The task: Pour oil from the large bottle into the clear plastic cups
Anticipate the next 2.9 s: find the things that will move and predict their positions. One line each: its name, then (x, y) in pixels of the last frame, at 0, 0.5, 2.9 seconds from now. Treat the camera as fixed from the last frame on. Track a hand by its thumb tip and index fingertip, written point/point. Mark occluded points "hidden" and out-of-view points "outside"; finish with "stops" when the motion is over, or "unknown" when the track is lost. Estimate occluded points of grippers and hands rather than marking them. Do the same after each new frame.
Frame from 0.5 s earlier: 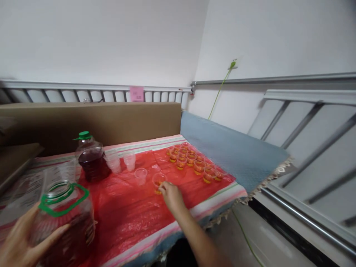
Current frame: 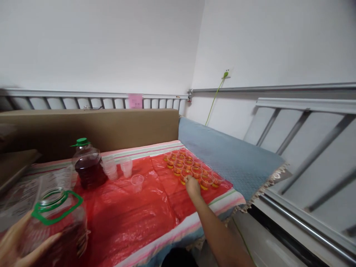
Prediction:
large open oil bottle with green handle: hidden (61, 236) (87, 215)
clear plastic cup: (186, 176) (173, 173) (173, 173)
right hand: (187, 179)/(186, 180) (181, 177)/(182, 173) (120, 201)/(115, 214)

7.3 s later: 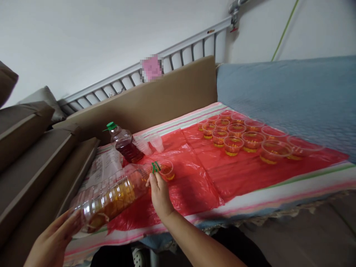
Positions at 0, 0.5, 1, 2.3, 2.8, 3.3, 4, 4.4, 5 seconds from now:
large open oil bottle with green handle: (111, 198) (125, 192) (124, 187) hidden hidden (114, 194) (112, 190) (109, 193) (111, 194)
clear plastic cup: (166, 171) (166, 171) (166, 171) (217, 161) (251, 158) stops
clear plastic cup: (157, 144) (157, 144) (157, 144) (157, 144) (157, 144) (157, 144) (162, 150) (166, 153) (157, 161)
right hand: (152, 173)/(149, 183) (142, 178)/(141, 190) (131, 187)/(130, 198) (220, 167)/(217, 167) (253, 163)/(249, 164) (231, 159)/(228, 154) unknown

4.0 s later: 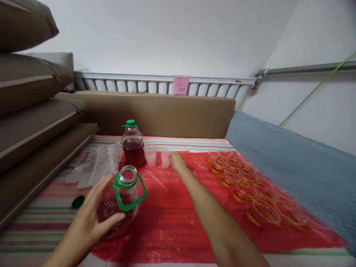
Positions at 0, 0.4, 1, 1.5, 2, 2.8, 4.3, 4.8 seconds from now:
large open oil bottle with green handle: (121, 204) (116, 206) (118, 208) (118, 209) (117, 209) (116, 208) stops
clear plastic cup: (176, 169) (180, 175) (171, 181) (167, 180) (171, 187) (171, 187) (158, 185) (158, 182)
clear plastic cup: hidden hidden hidden hidden (192, 179) (215, 183) (206, 195) (206, 195)
left hand: (120, 208)/(112, 178) (117, 208)/(108, 177) (119, 207)/(110, 177) (120, 208)/(110, 177) (120, 207)/(109, 177) (119, 209)/(109, 177) (115, 208)/(106, 177) (114, 208)/(105, 178)

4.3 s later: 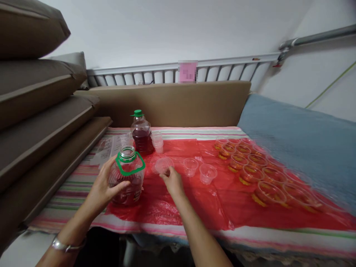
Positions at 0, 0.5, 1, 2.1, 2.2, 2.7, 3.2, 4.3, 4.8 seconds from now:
clear plastic cup: (164, 166) (163, 163) (166, 162) (179, 156) (177, 157) (174, 162) (177, 161) (183, 182) (183, 182)
clear plastic cup: (207, 174) (207, 174) (207, 174) (207, 174) (207, 174) (207, 174) (207, 174) (207, 173) (205, 184)
clear plastic cup: hidden hidden (160, 163) (168, 155) (169, 156) (168, 164) (165, 165) stops
right hand: (162, 174)/(164, 173) (161, 173)/(163, 174) (164, 171)/(164, 173) (171, 165)/(173, 167) (173, 164)/(174, 166) (175, 171)/(171, 165) (173, 167)/(172, 169) (212, 179)/(209, 173) (207, 188)/(204, 183)

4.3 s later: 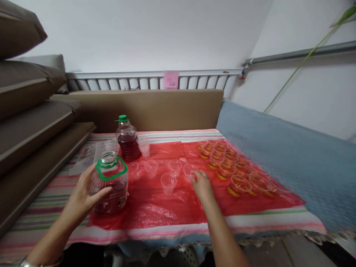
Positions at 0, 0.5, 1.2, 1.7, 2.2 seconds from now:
large open oil bottle with green handle: hidden (110, 187) (108, 196) (127, 192) (121, 189)
clear plastic cup: (190, 173) (188, 183) stops
right hand: (195, 177)/(192, 172) (190, 186)/(187, 182) (113, 199)/(111, 193) (133, 200)/(135, 202) (159, 201)/(153, 206)

